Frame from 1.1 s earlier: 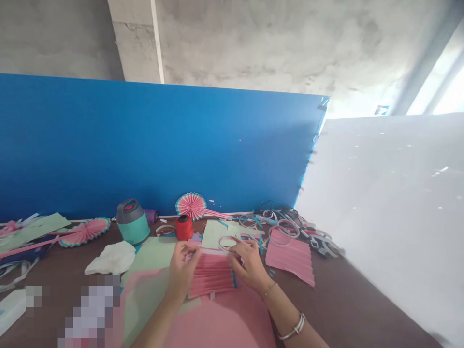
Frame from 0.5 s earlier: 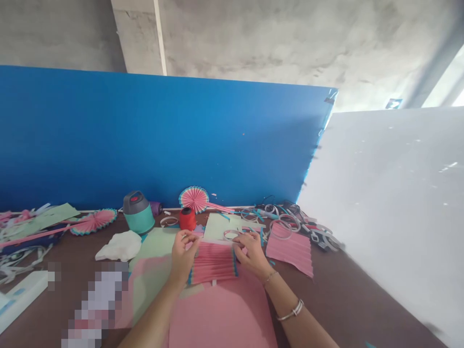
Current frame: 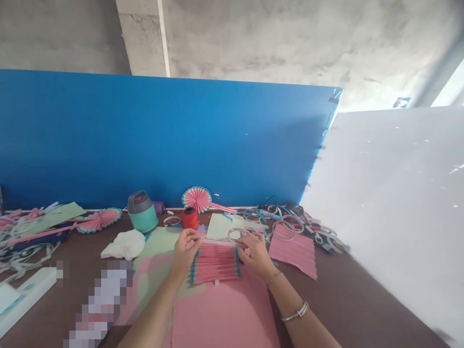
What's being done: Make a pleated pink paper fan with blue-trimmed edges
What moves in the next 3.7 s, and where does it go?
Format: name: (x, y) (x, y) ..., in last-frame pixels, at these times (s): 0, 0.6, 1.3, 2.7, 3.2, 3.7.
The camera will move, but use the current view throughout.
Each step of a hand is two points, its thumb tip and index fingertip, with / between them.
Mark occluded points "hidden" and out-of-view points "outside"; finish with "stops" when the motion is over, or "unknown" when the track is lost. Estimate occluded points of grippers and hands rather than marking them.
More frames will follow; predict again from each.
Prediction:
thin white tape roll: (236, 235) (238, 240) (241, 243) (253, 216) (268, 230) (268, 230)
white tape strip: (218, 243) (217, 249) (216, 252) (191, 225) hidden hidden
left hand: (201, 239)/(196, 235) (198, 246)/(199, 239) (196, 250)/(199, 243) (179, 231)/(177, 226) (212, 242)/(222, 230) (202, 233)/(199, 215)
right hand: (241, 247)/(237, 248) (245, 251)/(238, 252) (246, 255)/(244, 259) (265, 229)/(262, 235) (232, 250)/(229, 243) (244, 238)/(241, 242)

